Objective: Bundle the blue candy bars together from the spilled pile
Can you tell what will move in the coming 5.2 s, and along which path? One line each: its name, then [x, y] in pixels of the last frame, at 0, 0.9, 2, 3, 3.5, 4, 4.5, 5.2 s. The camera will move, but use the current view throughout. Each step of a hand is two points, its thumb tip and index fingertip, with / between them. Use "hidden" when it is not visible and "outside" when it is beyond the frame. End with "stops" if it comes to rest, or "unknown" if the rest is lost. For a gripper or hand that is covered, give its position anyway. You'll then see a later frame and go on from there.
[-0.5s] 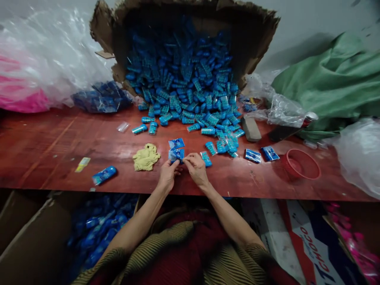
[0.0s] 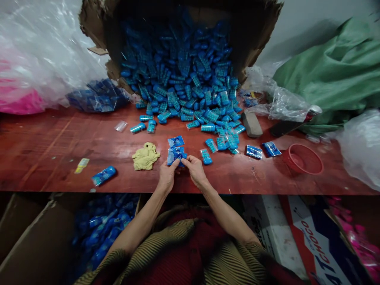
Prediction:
blue printed wrapper sleeve: [179, 158] [185, 157] [181, 163] [179, 165] [179, 163] [180, 163] [180, 164] [183, 167]
small blue candy container: [206, 156] [206, 156] [206, 156] [195, 166] [192, 164] [191, 165] [188, 168] [186, 170]
right hand: [181, 159]/[184, 163] [189, 156]/[189, 162] [188, 157]/[185, 162] [192, 170]/[188, 161] [192, 169]/[188, 160] [191, 172]/[187, 163] [187, 173]/[184, 163] [190, 175]/[189, 154]

